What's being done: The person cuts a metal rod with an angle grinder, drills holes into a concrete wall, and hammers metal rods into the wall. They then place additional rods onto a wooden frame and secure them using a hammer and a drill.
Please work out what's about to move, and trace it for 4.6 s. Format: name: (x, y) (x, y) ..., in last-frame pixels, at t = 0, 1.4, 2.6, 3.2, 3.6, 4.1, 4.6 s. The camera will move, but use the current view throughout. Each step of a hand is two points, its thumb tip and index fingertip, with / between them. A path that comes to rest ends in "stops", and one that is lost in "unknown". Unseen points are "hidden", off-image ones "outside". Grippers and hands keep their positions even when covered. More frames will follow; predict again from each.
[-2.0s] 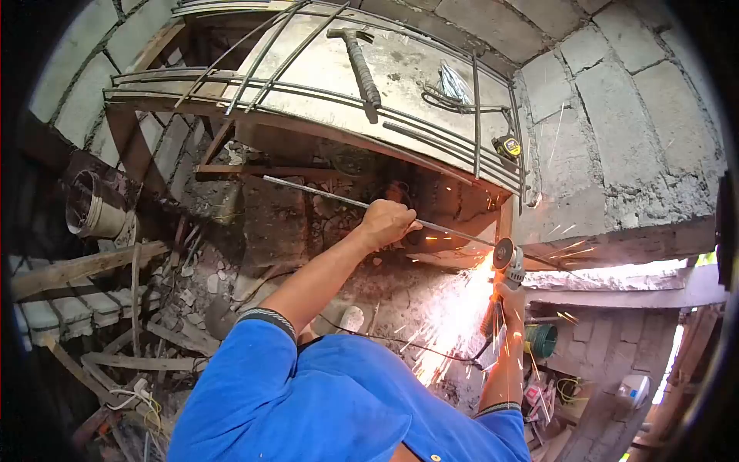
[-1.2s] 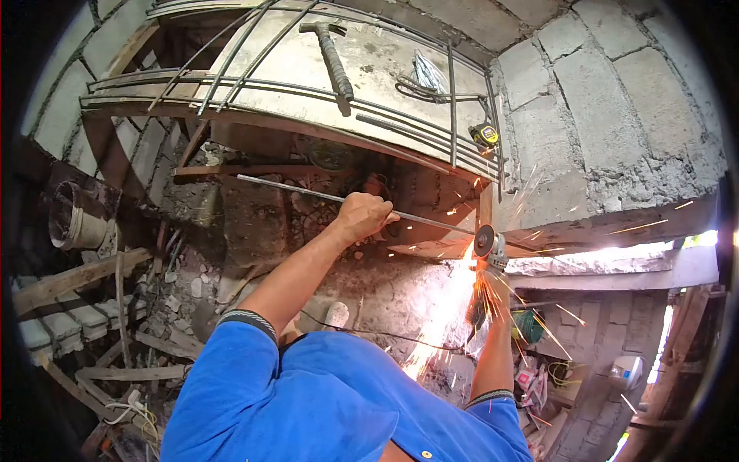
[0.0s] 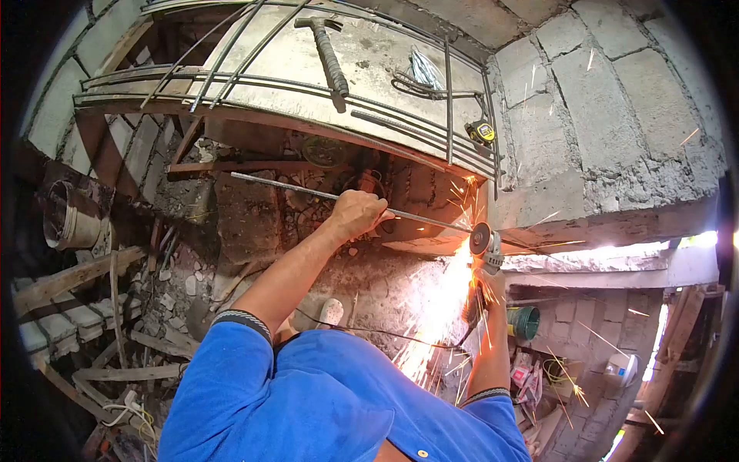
angle grinder: (485, 259) (484, 259) (508, 332) (404, 312) (208, 256) (89, 275) (70, 296)
ribbed steel rod: (337, 198) (338, 197) (564, 145) (559, 183) stops
left hand: (391, 216)/(374, 212) (391, 215)/(374, 211) (527, 222)/(529, 215) (388, 360)/(384, 302) (225, 313)/(197, 270) (115, 304)/(101, 286) (87, 304)/(81, 301)
right hand: (477, 273)/(479, 272) (474, 272)/(477, 271) (522, 332)/(514, 311) (405, 312)/(392, 307) (212, 257)/(218, 263) (254, 216)/(250, 217) (553, 356)/(491, 370)

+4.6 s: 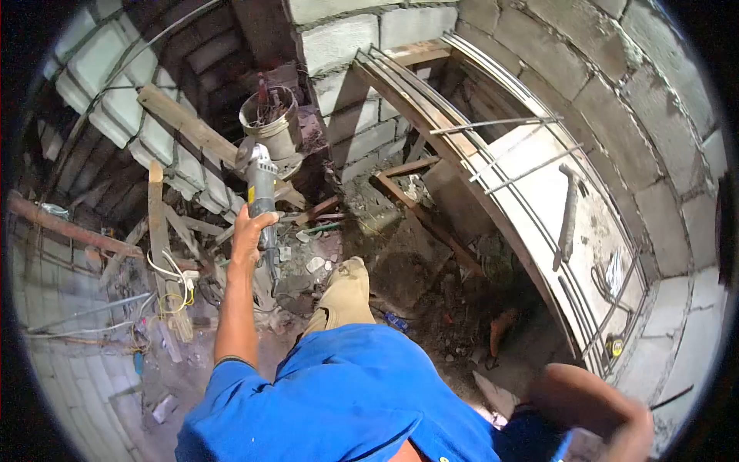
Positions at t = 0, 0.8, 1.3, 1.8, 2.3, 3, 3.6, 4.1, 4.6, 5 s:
angle grinder: (261, 191) (248, 106) (245, 104) (251, 115) (255, 111) (257, 111) hidden hidden hidden hidden
left hand: (273, 215)/(265, 204) (258, 113)/(253, 115) (250, 113)/(244, 114) (253, 122)/(249, 121) stops
right hand: outside/(589, 459) (422, 32)/(416, 32) (407, 4)/(405, 1) (411, 21)/(424, 15) (415, 27)/(442, 34) (416, 36)/(442, 51) unknown

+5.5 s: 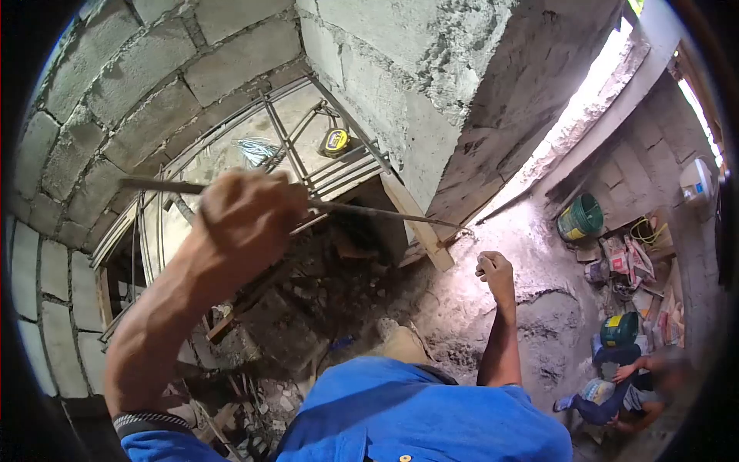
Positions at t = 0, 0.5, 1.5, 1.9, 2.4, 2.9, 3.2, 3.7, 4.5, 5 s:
ribbed steel rod: (323, 207) (277, 265) (307, 280) (318, 275) (325, 281) (347, 286) (366, 284) (416, 276) (240, 380) (243, 437)
steel rod offcut: hidden (481, 202) (499, 183) (506, 180) hidden hidden hidden (458, 279) (458, 343) (301, 335)
left hand: (284, 200)/(275, 210) (190, 298)/(176, 297) (231, 311)/(219, 320) (252, 304)/(234, 313) (261, 316)/(245, 318) (271, 312)/(265, 311) (299, 311)/(300, 308) (370, 312)/(373, 303) (243, 418)/(237, 417) outside
right hand: (483, 258)/(480, 258) (476, 211)/(478, 209) (491, 208)/(501, 194) (502, 191)/(508, 179) (502, 178)/(504, 173) (499, 173)/(501, 169) (494, 181)/(496, 177) (463, 288)/(462, 287) (470, 349)/(476, 348) (320, 330)/(322, 334)

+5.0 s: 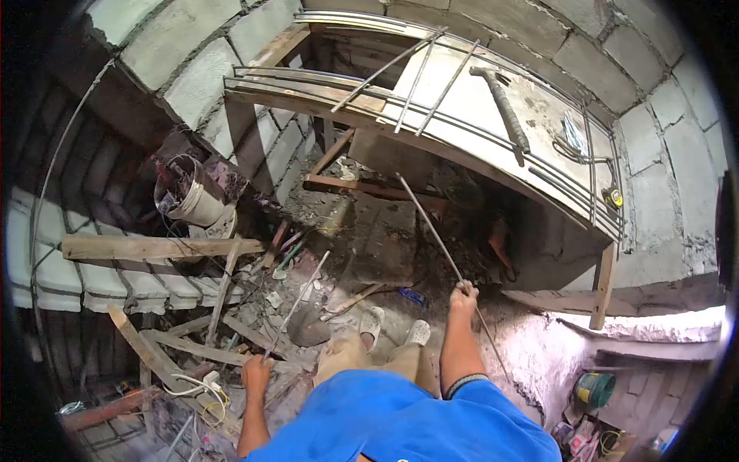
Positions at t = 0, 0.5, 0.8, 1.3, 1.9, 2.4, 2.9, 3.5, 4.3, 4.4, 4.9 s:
ribbed steel rod: (298, 301) (314, 288) (358, 231) (514, 129) (363, 125) (324, 195) (297, 247) (273, 153) (473, 51) (516, 76) (553, 145)
steel rod offcut: (456, 273) (436, 211) hidden hidden hidden hidden hidden hidden hidden hidden hidden
left hand: (273, 363)/(264, 360) (288, 367)/(280, 368) (308, 326)/(292, 336) (477, 205)/(473, 216) (366, 228)/(369, 241) (335, 289)/(341, 296) (305, 336)/(309, 342) (277, 250)/(283, 264) (383, 110)/(393, 116) (420, 141)/(427, 132) (344, 99)/(330, 95)
right hand: (474, 284)/(474, 288) (381, 243)/(381, 242) (464, 304)/(460, 306) (512, 315)/(507, 314) (513, 338)/(510, 340) (518, 324)/(515, 325) (515, 281)/(514, 281) (513, 304)/(509, 304) (422, 82)/(427, 82) (461, 87)/(460, 88) (556, 134)/(558, 131)

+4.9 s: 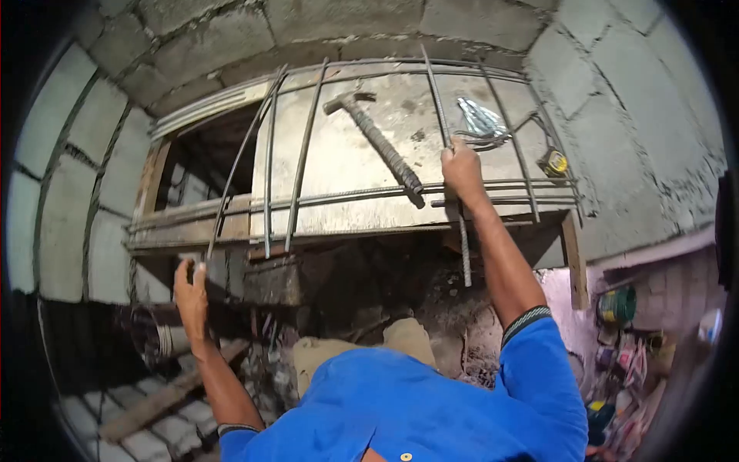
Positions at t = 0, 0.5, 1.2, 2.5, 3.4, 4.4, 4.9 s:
orange corded drill: (453, 239) (453, 239) (453, 239) (448, 233) (452, 238) (429, 319) (426, 288)
left hand: (200, 265)/(191, 259) (314, 372)/(302, 363) (311, 409)/(307, 408) (377, 372)/(376, 371) (371, 410)/(368, 407) (413, 314)/(420, 311) (423, 283)/(415, 275)
right hand: (448, 148)/(451, 138) (471, 146)/(469, 137) (450, 288)/(455, 286) (454, 247)/(454, 240) (474, 256)/(470, 241) (472, 271)/(479, 270) (481, 210)/(478, 209)

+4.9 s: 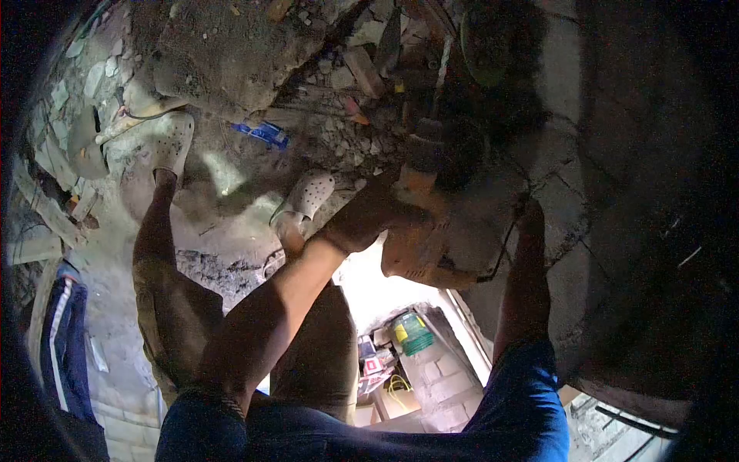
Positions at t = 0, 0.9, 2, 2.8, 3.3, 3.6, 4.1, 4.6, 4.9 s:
right hand: (525, 201)/(520, 192) (472, 437)/(469, 432) unknown

